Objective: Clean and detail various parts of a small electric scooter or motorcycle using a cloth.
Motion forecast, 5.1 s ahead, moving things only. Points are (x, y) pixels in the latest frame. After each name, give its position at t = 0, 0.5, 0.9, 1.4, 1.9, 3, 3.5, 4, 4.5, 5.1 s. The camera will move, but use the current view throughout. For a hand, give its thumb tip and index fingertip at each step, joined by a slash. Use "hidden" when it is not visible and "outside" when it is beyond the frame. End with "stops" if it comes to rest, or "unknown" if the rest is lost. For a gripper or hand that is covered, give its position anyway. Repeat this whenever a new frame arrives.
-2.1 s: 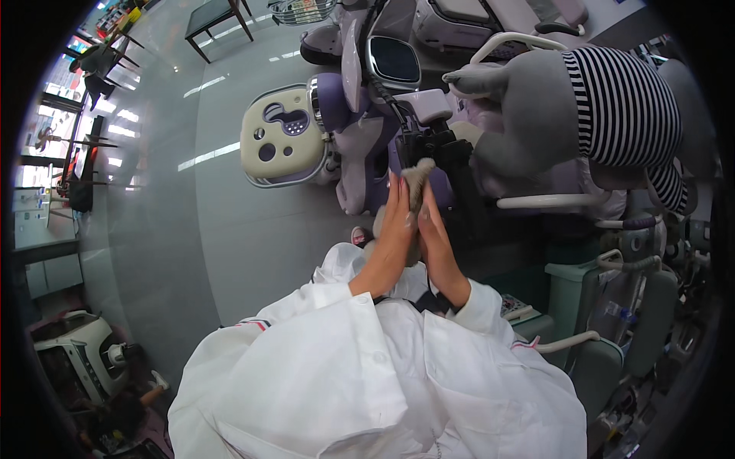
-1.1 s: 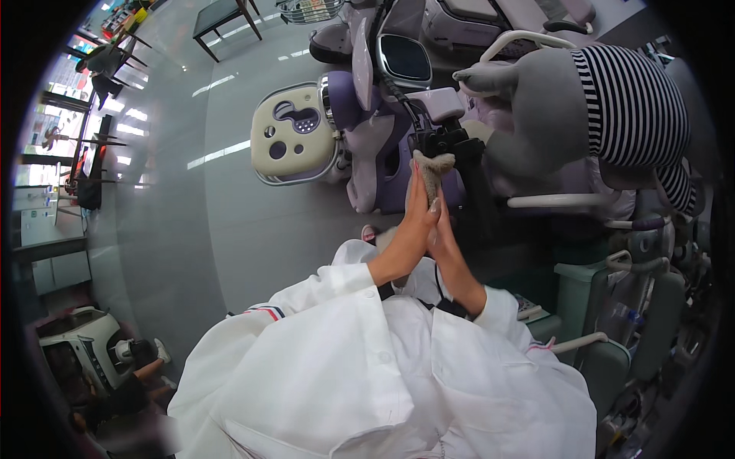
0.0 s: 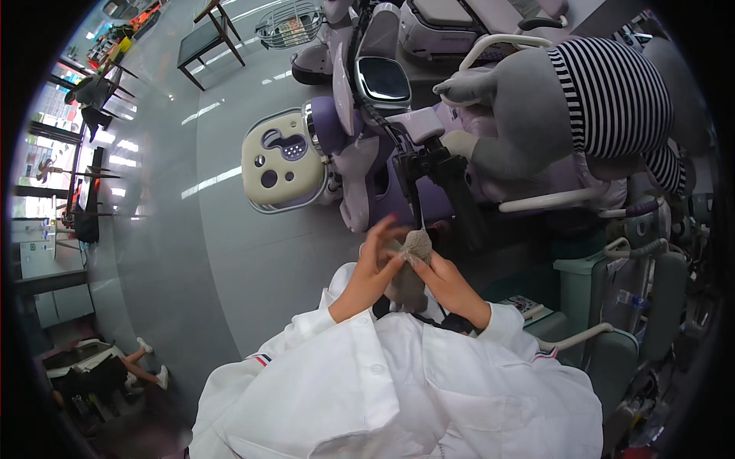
gray-beige cleaning cloth: (412, 262) (416, 278) (459, 179) (436, 152) (448, 160) (390, 124) (402, 37) (395, 7) (361, 64) (375, 63)
left hand: (398, 253)/(386, 214) (408, 298)/(408, 258) (425, 200)/(417, 160) (383, 131)/(382, 89) (366, 125)/(365, 110) (402, 132)/(367, 114) (409, 54)/(365, 20) (336, 19)/outside (375, 92)/(372, 72) (359, 60)/(347, 38)
right hand: (415, 256)/(406, 246) (423, 299)/(427, 277) (432, 198)/(446, 141) (476, 130)/(462, 105) (546, 85)/(531, 54) (416, 115)/(408, 106) (409, 4)/(418, 22) outside (389, 99)/(381, 77) (375, 92)/(363, 73)

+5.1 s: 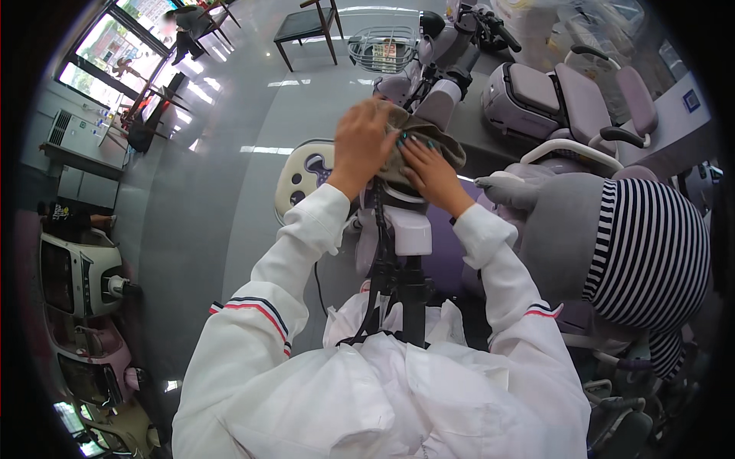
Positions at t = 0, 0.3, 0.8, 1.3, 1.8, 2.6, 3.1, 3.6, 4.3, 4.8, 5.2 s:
gray-beige cleaning cloth: (416, 145) (406, 152) (395, 148) (383, 158) (372, 189) (276, 176) (316, 180) (328, 177) (325, 173) (343, 123) (399, 77)
left hand: (397, 139)/(393, 112) (369, 131)/(358, 117) (368, 159)/(371, 145) (389, 174)/(379, 147) (347, 210)/(353, 188) (259, 169)/(270, 151) (294, 185)/(306, 170) (320, 169)/(335, 159) (311, 163)/(323, 160) (348, 109)/(357, 110) (378, 77)/(410, 70)
right hand: (408, 171)/(405, 147) (421, 178)/(410, 165) (382, 173)/(373, 146) (397, 217)/(382, 182) (295, 345)/(293, 308) (293, 199)/(294, 181) (295, 201)/(310, 186) (309, 180)/(325, 174) (294, 174)/(317, 169) (339, 137)/(350, 134) (389, 82)/(396, 85)

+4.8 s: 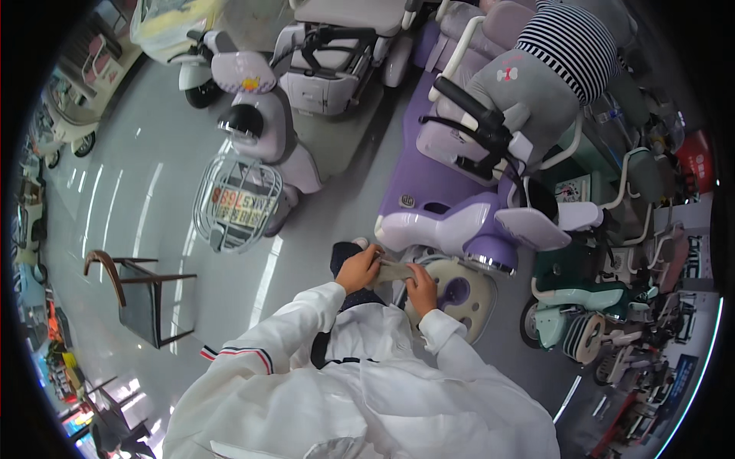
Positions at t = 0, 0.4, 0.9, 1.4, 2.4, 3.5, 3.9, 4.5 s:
gray-beige cleaning cloth: (394, 272) (418, 184) (408, 174) (461, 133) (486, 124) (476, 140) stops
left hand: (379, 264)/(378, 253) (406, 212)/(421, 166) (392, 160)/(402, 155) (438, 114)/(442, 114) (448, 128)/(465, 113) (432, 147)/(437, 138) (447, 150)/(449, 142) (443, 149)/(443, 139)
right hand: (409, 279)/(408, 265) (421, 199)/(427, 191) (431, 192)/(439, 181) (495, 156)/(510, 154) (483, 137)/(493, 119) (466, 143)/(453, 147) (482, 143)/(475, 140) (478, 145)/(473, 141)

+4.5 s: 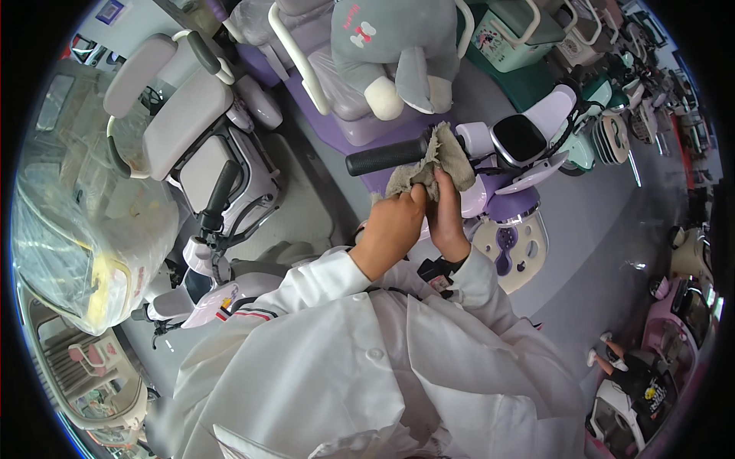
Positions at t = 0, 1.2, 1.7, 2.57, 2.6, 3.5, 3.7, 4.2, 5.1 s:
gray-beige cleaning cloth: (432, 168) (420, 175) (426, 168) (396, 190) (397, 191) (420, 178) (431, 198) (458, 175) (453, 167)
left hand: (417, 209)/(409, 204) (404, 222)/(398, 215) (405, 213)/(399, 211) (399, 232)/(387, 225) (397, 234)/(385, 227) (402, 227)/(390, 215) (397, 238)/(384, 225) (448, 212)/(457, 171) (445, 204)/(467, 170)
right hand: (438, 171)/(425, 162) (422, 180)/(410, 177) (433, 170)/(420, 163) (401, 190)/(388, 185) (398, 193)/(385, 188) (432, 175)/(422, 166) (434, 205)/(427, 203) (456, 198)/(474, 169) (460, 181)/(474, 155)

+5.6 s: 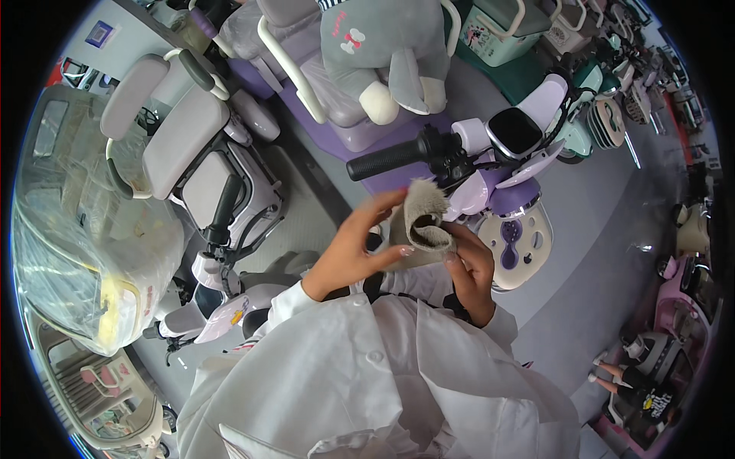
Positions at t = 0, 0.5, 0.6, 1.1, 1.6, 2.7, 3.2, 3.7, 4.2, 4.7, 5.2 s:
gray-beige cleaning cloth: (420, 226) (381, 256) (385, 262) (311, 205) (394, 148) (399, 158) (377, 182) (360, 192) (358, 190) (358, 191) (416, 140)
left hand: (404, 247)/(409, 204) (380, 240)/(384, 216) (377, 245)/(387, 220) (235, 212)/(226, 191) (355, 133)/(336, 93) (400, 176)/(392, 155) (396, 171)/(387, 158) (380, 173)/(392, 161) (387, 173)/(393, 158) (391, 167)/(393, 153) (415, 158)/(403, 148)
right hand: (440, 254)/(429, 235) (409, 279)/(399, 229) (391, 277)/(398, 218) (383, 196)/(386, 185) (438, 118)/(450, 77) (419, 158)/(409, 138) (393, 175)/(376, 134) (375, 182)/(351, 139) (377, 176)/(361, 132) (378, 175)/(365, 131) (392, 194)/(406, 147)

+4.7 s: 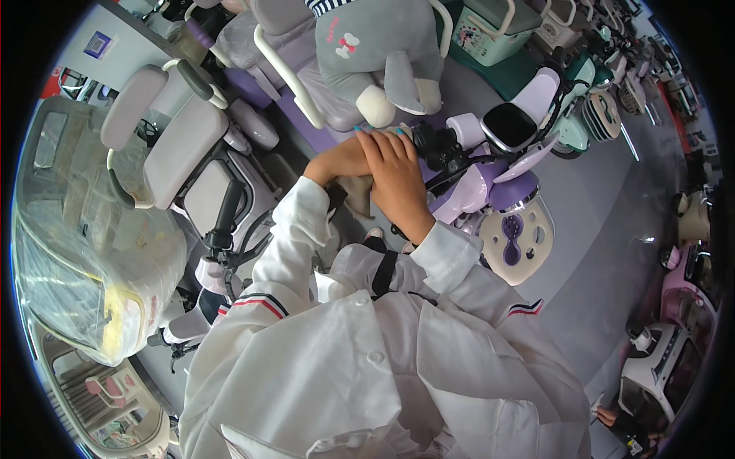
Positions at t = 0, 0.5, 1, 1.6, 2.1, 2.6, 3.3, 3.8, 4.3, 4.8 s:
gray-beige cleaning cloth: (359, 189) (414, 138) (416, 140) (393, 160) (372, 148) (399, 130) (456, 125) (458, 129) (452, 136) (412, 191)
left hand: (391, 165)/(393, 152) (414, 156)/(402, 147) (402, 162)/(398, 142) (378, 160)/(378, 151) (352, 131)/(357, 111) (399, 141)/(384, 95) (444, 150)/(453, 116) (447, 155)/(461, 121) (439, 158)/(456, 125) (405, 243)/(421, 219)
right hand: (379, 173)/(365, 130) (393, 191)/(404, 144) (406, 194)/(405, 157) (402, 196)/(392, 163) (403, 196)/(392, 163) (416, 203)/(427, 167) (427, 137)/(450, 110) (446, 139)/(461, 112) (442, 150)/(454, 118) (416, 239)/(419, 215)

